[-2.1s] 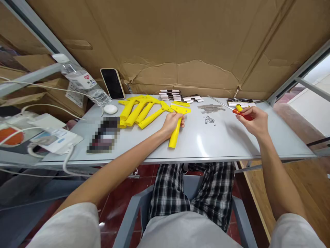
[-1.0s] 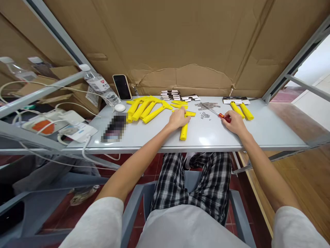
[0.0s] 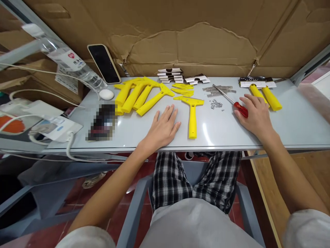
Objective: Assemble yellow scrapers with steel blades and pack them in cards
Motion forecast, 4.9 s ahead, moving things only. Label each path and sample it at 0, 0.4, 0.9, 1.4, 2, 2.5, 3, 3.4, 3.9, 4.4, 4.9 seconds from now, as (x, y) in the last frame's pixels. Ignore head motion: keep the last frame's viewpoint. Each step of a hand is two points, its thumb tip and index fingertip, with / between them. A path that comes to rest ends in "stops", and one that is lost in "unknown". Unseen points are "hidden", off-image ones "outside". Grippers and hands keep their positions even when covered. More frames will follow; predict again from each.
left hand: (178, 123)/(178, 111) (180, 123)/(178, 112) (179, 124)/(178, 111) (178, 124)/(176, 106) (178, 124)/(179, 112) (187, 98)/(191, 95) (184, 105)/(194, 95) (189, 107)/(194, 100) (190, 108)/(195, 104) stops
right hand: (234, 112)/(238, 100) (203, 127)/(203, 112) (199, 128)/(199, 114) (199, 128)/(200, 108) (199, 128)/(199, 115) (212, 96)/(208, 96) (212, 101)/(206, 99) (211, 101)/(205, 100) (203, 101)/(200, 98) (198, 105)/(197, 100) (210, 101)/(199, 105)

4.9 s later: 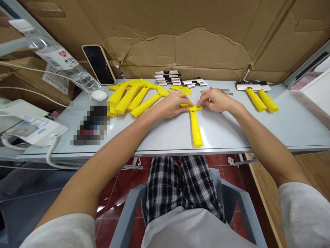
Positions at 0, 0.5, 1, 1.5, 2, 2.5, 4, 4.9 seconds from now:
yellow scraper handle: (195, 124) (193, 122) (195, 122) (190, 113) (189, 112) (184, 110) (192, 119) (192, 119)
left hand: (188, 110)/(193, 107) (184, 107)/(191, 105) (198, 117)/(196, 105) (190, 115)/(196, 109) (190, 111)/(198, 105) (190, 103)/(185, 92) (196, 110)/(194, 102) (195, 110)/(194, 103)
right hand: (207, 103)/(197, 107) (215, 97)/(207, 96) (218, 98)/(211, 98) (216, 98)/(209, 97) (215, 97)/(209, 97) (213, 101)/(208, 101) (193, 98)/(195, 96) (191, 99)/(193, 97)

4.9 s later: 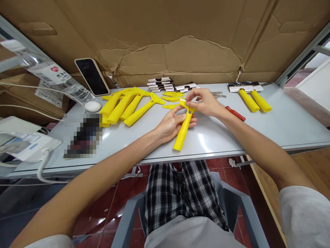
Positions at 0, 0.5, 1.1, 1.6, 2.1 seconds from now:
red-handled screwdriver: (227, 108) (227, 108) (222, 76) (232, 62) (227, 69)
right hand: (183, 104)/(186, 102) (220, 110)/(229, 103) (224, 80)/(229, 65) (250, 36)/(267, 28) (240, 45)/(252, 32)

